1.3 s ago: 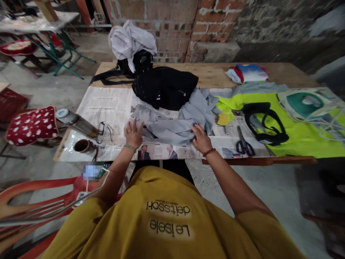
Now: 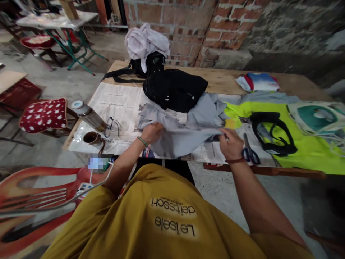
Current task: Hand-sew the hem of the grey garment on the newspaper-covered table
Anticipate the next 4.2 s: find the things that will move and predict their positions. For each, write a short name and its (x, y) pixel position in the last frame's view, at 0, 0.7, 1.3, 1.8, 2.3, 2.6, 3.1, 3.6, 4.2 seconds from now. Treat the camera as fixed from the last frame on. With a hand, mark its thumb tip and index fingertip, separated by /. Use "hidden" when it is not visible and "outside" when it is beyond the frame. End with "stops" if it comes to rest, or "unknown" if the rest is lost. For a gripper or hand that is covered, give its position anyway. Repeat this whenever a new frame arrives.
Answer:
grey garment: (184, 131) (183, 120) (186, 133) (186, 128) (186, 127) (184, 120) (183, 126) (187, 125) (182, 131)
right hand: (220, 133)/(215, 129) (188, 132)/(187, 128) (212, 146)/(209, 146) (218, 125)/(217, 122) (212, 145)/(208, 142) (220, 114)/(220, 115) (201, 132)/(200, 126) (220, 116)/(219, 115) (214, 146)/(210, 141)

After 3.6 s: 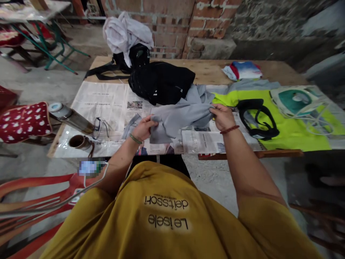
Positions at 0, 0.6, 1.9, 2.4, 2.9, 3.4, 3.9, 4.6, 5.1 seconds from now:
grey garment: (178, 119) (173, 125) (174, 122) (174, 124) (175, 122) (174, 125) (172, 121) (169, 120) (167, 119)
left hand: (157, 123)/(159, 120) (128, 139)/(129, 136) (145, 137)/(146, 137) (144, 137)/(142, 137) (140, 135)/(139, 136) (126, 120)/(123, 121) (119, 111)/(115, 113) (123, 102)/(120, 105) (121, 103)/(117, 105)
right hand: (208, 107)/(207, 107) (205, 138)/(201, 132) (155, 131)/(151, 131) (152, 135)/(149, 136) (156, 134)/(151, 131) (189, 143)/(187, 139) (205, 127)/(202, 127) (187, 126)/(182, 118) (172, 121)/(166, 118)

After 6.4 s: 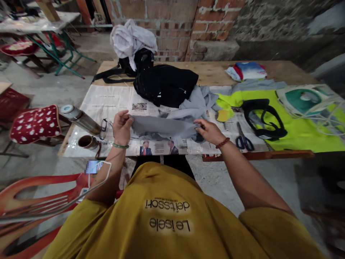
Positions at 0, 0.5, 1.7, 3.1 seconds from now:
left hand: (132, 119)/(127, 113) (133, 136)/(134, 133) (135, 140)/(133, 134) (132, 178)/(134, 176)
right hand: (195, 130)/(193, 124) (184, 136)/(182, 135) stops

